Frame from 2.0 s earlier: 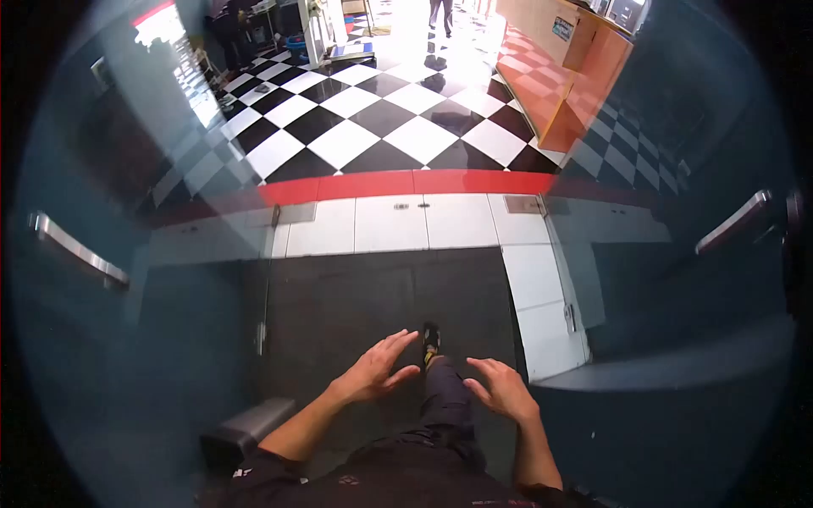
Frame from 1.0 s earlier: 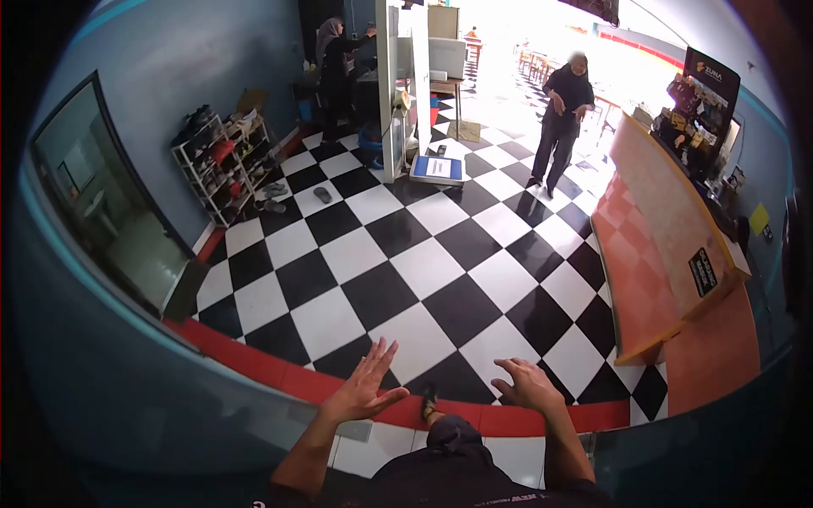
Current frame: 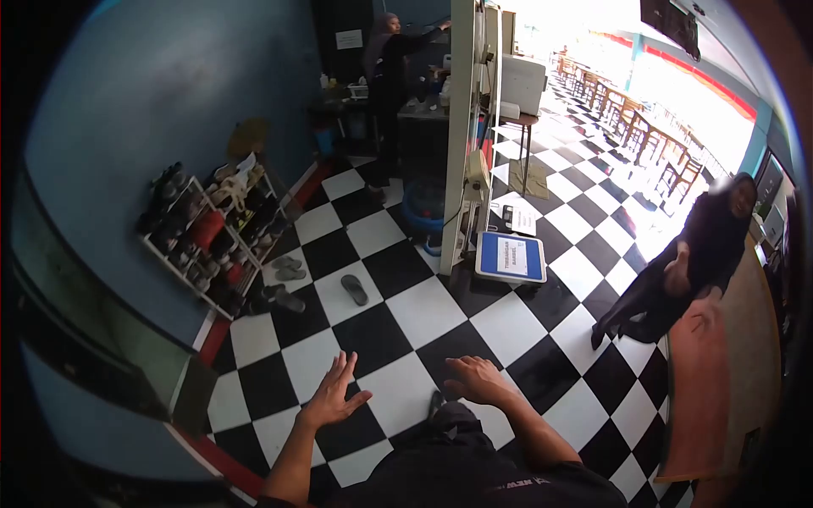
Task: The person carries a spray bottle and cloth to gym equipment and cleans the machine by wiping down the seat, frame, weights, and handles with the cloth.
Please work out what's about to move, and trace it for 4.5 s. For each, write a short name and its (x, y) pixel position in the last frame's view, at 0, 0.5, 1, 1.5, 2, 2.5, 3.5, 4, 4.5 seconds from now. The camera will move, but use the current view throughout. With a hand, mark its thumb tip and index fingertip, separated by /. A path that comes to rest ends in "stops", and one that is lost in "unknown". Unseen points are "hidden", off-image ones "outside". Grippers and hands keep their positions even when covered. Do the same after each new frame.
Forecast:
dark gray cloth: hidden hidden (418, 89) (418, 89) (412, 89) (390, 127) (386, 128) (384, 109) (372, 116)
left hand: (371, 417)/(345, 375) (342, 230)/(325, 224) (360, 135)/(359, 132) (357, 119)/(353, 126) (359, 116)/(358, 123) (358, 148)/(358, 153) (344, 150)/(344, 155) (368, 117)/(377, 115) (368, 122)/(382, 120)
right hand: (446, 386)/(447, 362) (373, 204)/(369, 199) (377, 139)/(381, 139) (404, 88)/(411, 82) (410, 86)/(413, 81) (390, 119)/(396, 115) (381, 122)/(389, 119) (379, 103)/(386, 100) (372, 108)/(377, 103)

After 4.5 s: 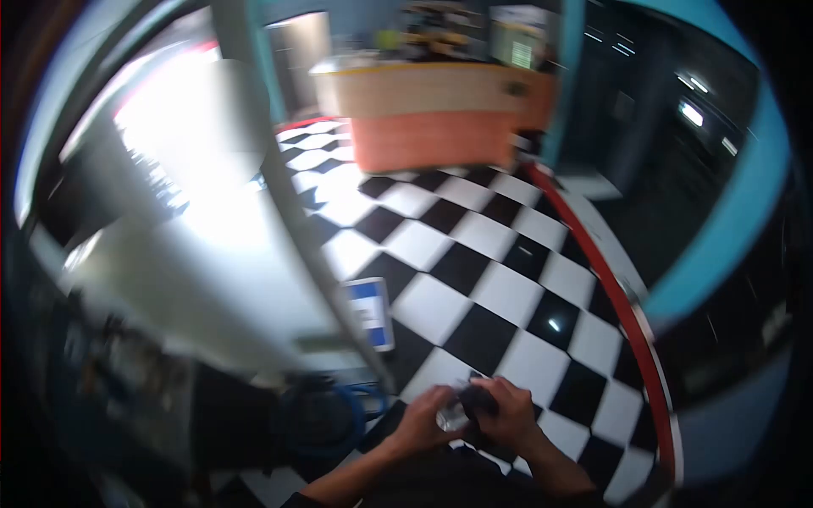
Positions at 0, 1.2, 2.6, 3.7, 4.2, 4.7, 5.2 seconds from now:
clear spray bottle with white trigger: (451, 415) (657, 175) (684, 142) (696, 166) (707, 172) (715, 177) (728, 191)
dark gray cloth: (478, 403) (667, 185) (688, 149) (701, 170) (712, 178) (720, 182) (731, 194)
left hand: (463, 427)/(455, 391) (660, 179)/(658, 176) (686, 144)/(688, 144) (696, 167)/(698, 168) (708, 173)/(708, 174) (716, 178)/(718, 179) (730, 190)/(731, 193)
right hand: (468, 408)/(473, 384) (670, 177)/(670, 179) (691, 141)/(691, 143) (704, 164)/(704, 164) (720, 177)/(720, 179) (725, 182)/(725, 182) (730, 193)/(731, 194)

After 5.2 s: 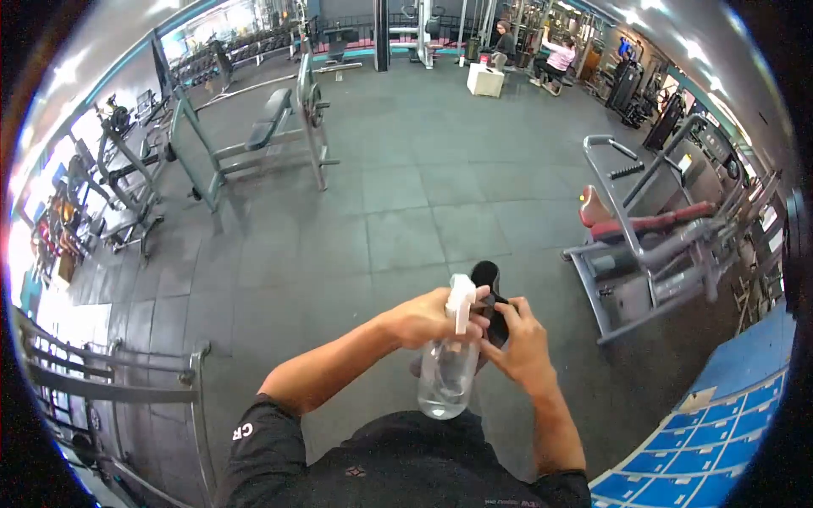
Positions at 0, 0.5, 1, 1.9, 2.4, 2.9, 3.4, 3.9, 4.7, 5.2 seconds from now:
clear spray bottle with white trigger: (450, 358) (415, 117) (408, 30) (381, 16) (356, 26) (325, 26) (297, 25) (265, 32) (219, 41) (194, 56)
dark gray cloth: (489, 305) (444, 104) (424, 32) (392, 15) (365, 25) (327, 21) (302, 27) (267, 31) (220, 40) (196, 55)
left hand: (478, 335)/(482, 292) (419, 114)/(420, 109) (416, 28)/(412, 28) (386, 15)/(384, 15) (357, 25)/(355, 24) (327, 26)/(327, 26) (299, 25)/(297, 24) (265, 32)/(262, 31) (219, 41)/(217, 41) (194, 56)/(193, 56)
right hand: (481, 336)/(496, 310) (454, 93)/(453, 91) (438, 29)/(442, 30) (400, 12)/(400, 13) (369, 23)/(366, 26) (330, 17)/(327, 19) (303, 28)/(303, 30) (269, 31)/(265, 32) (221, 39)/(220, 40) (198, 53)/(197, 54)

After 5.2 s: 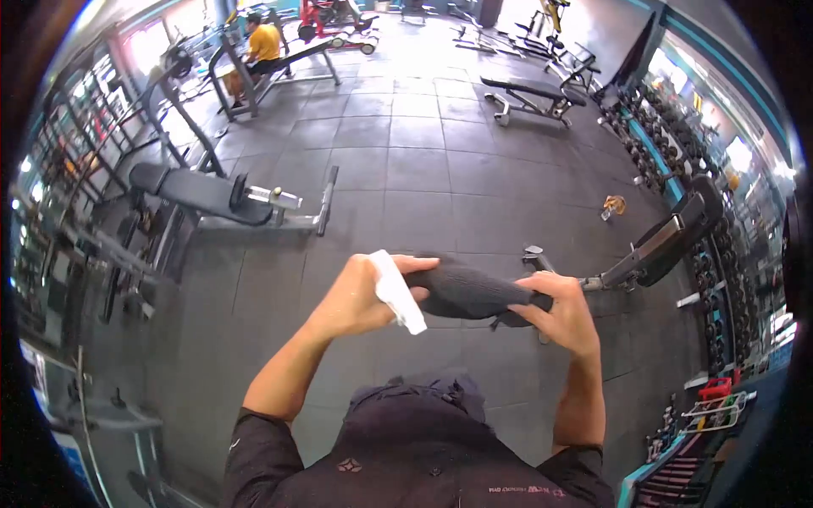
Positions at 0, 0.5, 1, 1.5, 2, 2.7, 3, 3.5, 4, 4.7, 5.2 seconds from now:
clear spray bottle with white trigger: (396, 295) (446, 93) (434, 37) (448, 18) (435, 3) outside outside stops
dark gray cloth: (470, 291) (481, 82) (438, 34) (460, 17) (441, 4) outside outside outside outside outside outside
left hand: (424, 297)/(433, 263) (457, 96)/(459, 88) (439, 38)/(431, 28) (451, 18)/(450, 17) (437, 3)/(437, 2) outside outside outside outside outside outside
right hand: (514, 305)/(518, 286) (491, 74)/(492, 71) (444, 37)/(442, 36) (458, 12)/(457, 14) (441, 2)/(442, 4) outside outside outside outside outside outside

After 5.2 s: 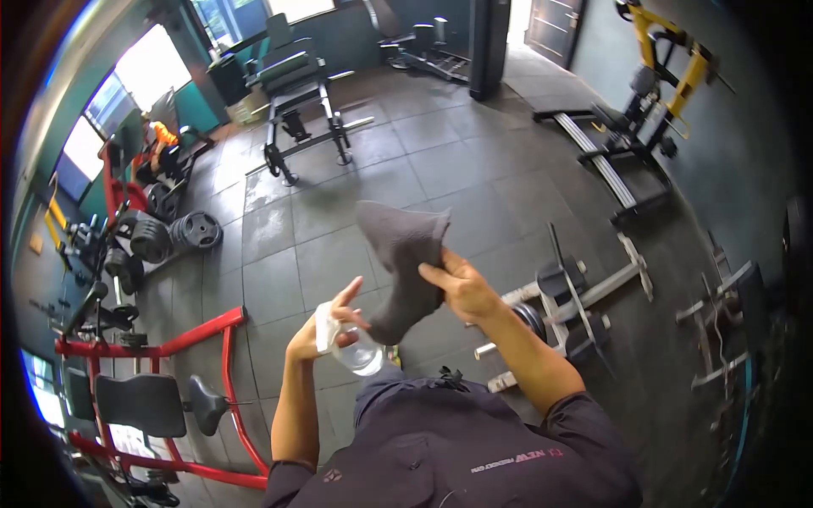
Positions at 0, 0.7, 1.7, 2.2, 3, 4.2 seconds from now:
clear spray bottle with white trigger: (352, 345) (450, 69) (549, 54) (588, 43) (597, 45) (630, 59)
dark gray cloth: (404, 264) (478, 58) (560, 59) (588, 49) (638, 56) (636, 80)
left hand: (357, 341)/(367, 325) (453, 65)/(463, 65) (549, 54)/(555, 56) (585, 42)/(586, 43) (600, 46)/(598, 45) (632, 59)/(635, 60)
right hand: (424, 264)/(409, 246) (490, 45)/(484, 43) (563, 59)/(569, 64) (585, 52)/(589, 55) (633, 55)/(637, 56) (640, 79)/(640, 85)

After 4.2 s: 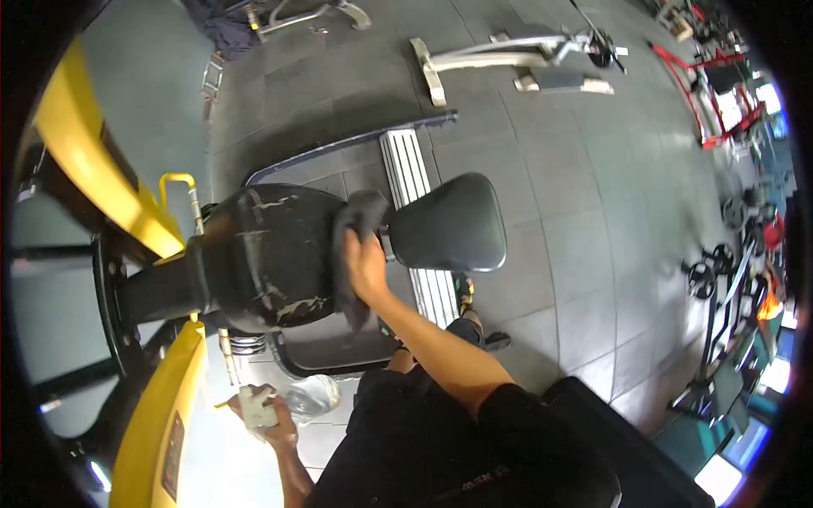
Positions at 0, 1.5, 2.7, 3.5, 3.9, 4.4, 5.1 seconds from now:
clear spray bottle with white trigger: (295, 400) (554, 351) (471, 249) (436, 243) (416, 344) (379, 397) (372, 440)
dark gray cloth: (356, 248) (595, 309) (528, 225) (466, 223) (458, 192) (365, 245) (203, 258)
left hand: (278, 396)/(256, 388) (579, 323)/(627, 273) (475, 258)/(489, 236) (441, 255)/(443, 230) (424, 347)/(421, 326) (383, 391)/(374, 378) (362, 435)/(353, 429)
right hand: (333, 240)/(343, 229) (629, 264)/(623, 174) (560, 245)/(562, 233) (480, 224)/(488, 199) (436, 207)/(445, 183) (369, 224)/(366, 205) (192, 273)/(199, 250)

